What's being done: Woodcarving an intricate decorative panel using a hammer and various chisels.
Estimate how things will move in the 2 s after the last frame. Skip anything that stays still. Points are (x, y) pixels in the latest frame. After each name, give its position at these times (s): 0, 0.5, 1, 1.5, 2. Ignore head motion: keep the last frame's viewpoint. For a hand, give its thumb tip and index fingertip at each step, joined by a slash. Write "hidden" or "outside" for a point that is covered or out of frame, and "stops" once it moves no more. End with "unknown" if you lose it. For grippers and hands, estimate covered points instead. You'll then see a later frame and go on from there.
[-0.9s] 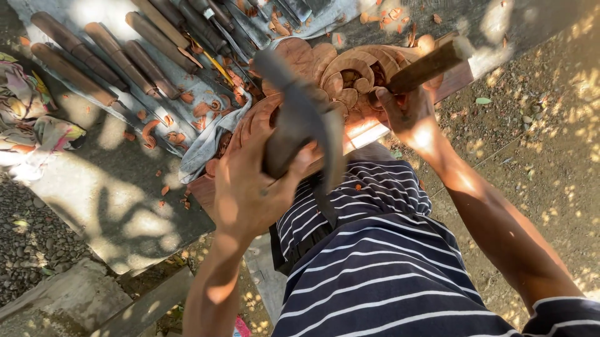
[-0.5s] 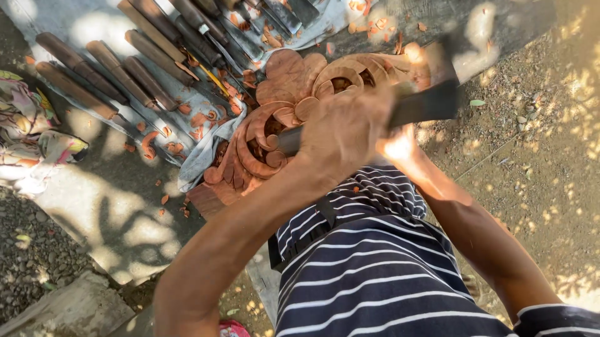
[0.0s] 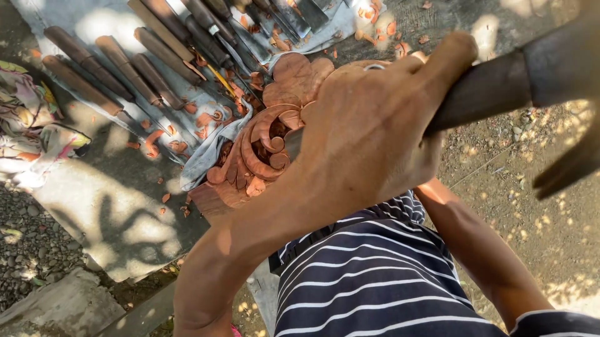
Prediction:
black claw hammer: (506, 89) (321, 130) (259, 194) (263, 194) (267, 190)
chisel with light brown wooden handle: (432, 101) (439, 112) outside outside outside
left hand: (431, 123)/(453, 62) (309, 160)/(304, 134) (261, 215)/(248, 205) (258, 221)/(246, 209) (258, 226)/(249, 202)
right hand: (314, 122)/(322, 101) (399, 116)/(400, 111) (335, 28)/(339, 7) outside (273, 50)/(274, 45)

